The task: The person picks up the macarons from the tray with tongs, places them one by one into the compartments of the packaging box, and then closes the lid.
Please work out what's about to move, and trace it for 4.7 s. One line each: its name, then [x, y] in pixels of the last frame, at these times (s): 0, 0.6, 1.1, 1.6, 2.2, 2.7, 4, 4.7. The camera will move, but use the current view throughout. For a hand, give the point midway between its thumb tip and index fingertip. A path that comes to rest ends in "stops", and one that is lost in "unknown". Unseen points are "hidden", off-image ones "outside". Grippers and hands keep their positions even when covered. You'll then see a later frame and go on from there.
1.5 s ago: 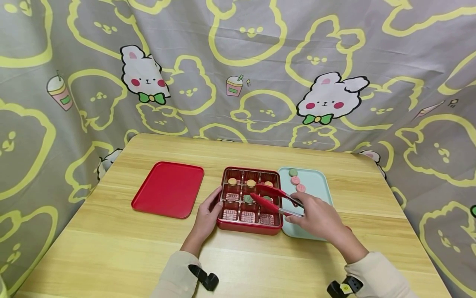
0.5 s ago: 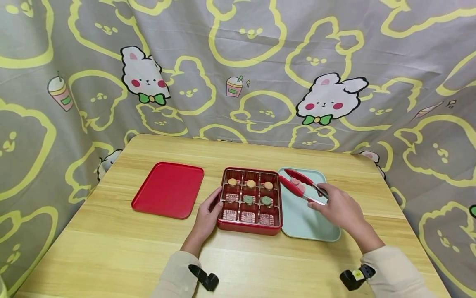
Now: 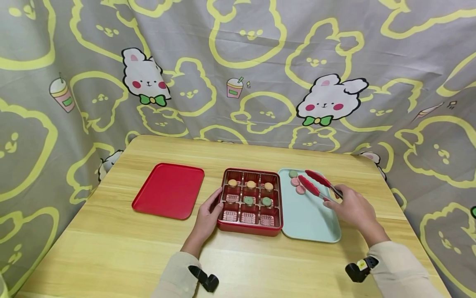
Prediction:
red and steel tongs: [329, 193] [329, 192] [327, 192] [322, 191] [317, 190] [319, 189] [287, 203] [275, 206]
green macaron: [293, 174] [293, 174] [293, 174] [293, 174] [293, 173] [293, 173] [251, 185] [238, 193]
right hand: [330, 196] [331, 197] [327, 196] [323, 195] [319, 193] [320, 193] [285, 204] [271, 209]

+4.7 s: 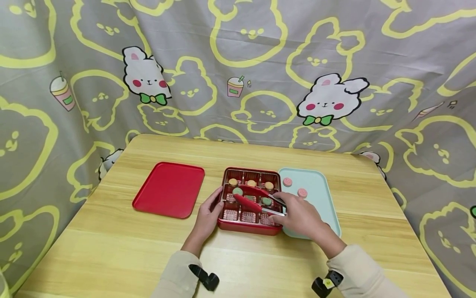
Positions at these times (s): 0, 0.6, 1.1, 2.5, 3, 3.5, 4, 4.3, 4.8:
red and steel tongs: [275, 205] [277, 206] [291, 204] [331, 210] [331, 211] [331, 211] [324, 213] [320, 214] [312, 227]
pink macaron: [302, 193] [302, 193] [302, 193] [302, 193] [303, 192] [303, 192] [293, 192] [287, 193] [276, 207]
right hand: [272, 208] [274, 208] [289, 208] [330, 213] [330, 214] [330, 214] [324, 217] [319, 219] [312, 232]

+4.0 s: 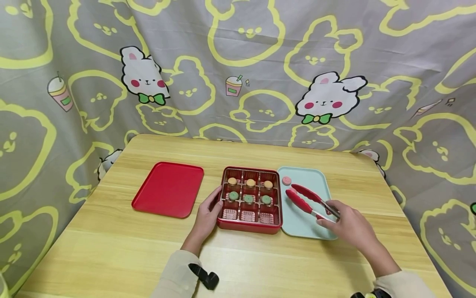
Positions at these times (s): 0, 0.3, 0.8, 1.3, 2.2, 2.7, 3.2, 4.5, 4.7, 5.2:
red and steel tongs: [324, 211] [319, 213] [311, 226] [309, 228] [316, 208] [318, 205] [315, 201] [314, 200] [315, 201] [304, 210]
pink macaron: [292, 190] [286, 192] [275, 206] [266, 217] stops
pink macaron: [286, 180] [286, 180] [286, 180] [286, 180] [286, 180] [286, 180] [286, 180] [285, 178] [286, 178] [274, 188]
right hand: [324, 215] [318, 217] [311, 230] [309, 232] [317, 213] [319, 208] [315, 205] [314, 204] [316, 205] [306, 213]

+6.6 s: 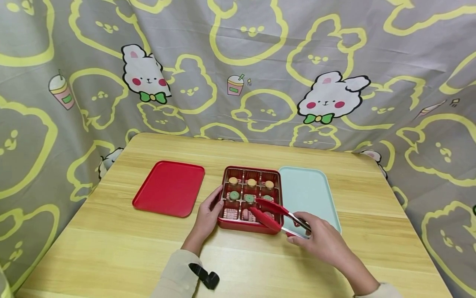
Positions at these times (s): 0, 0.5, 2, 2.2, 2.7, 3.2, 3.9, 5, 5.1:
red and steel tongs: [292, 224] [304, 216] [368, 214] [369, 214] [370, 214] [370, 213] [372, 217] stops
right hand: [291, 228] [304, 219] [371, 214] [371, 215] [372, 214] [373, 211] [273, 189] [185, 207] [185, 206]

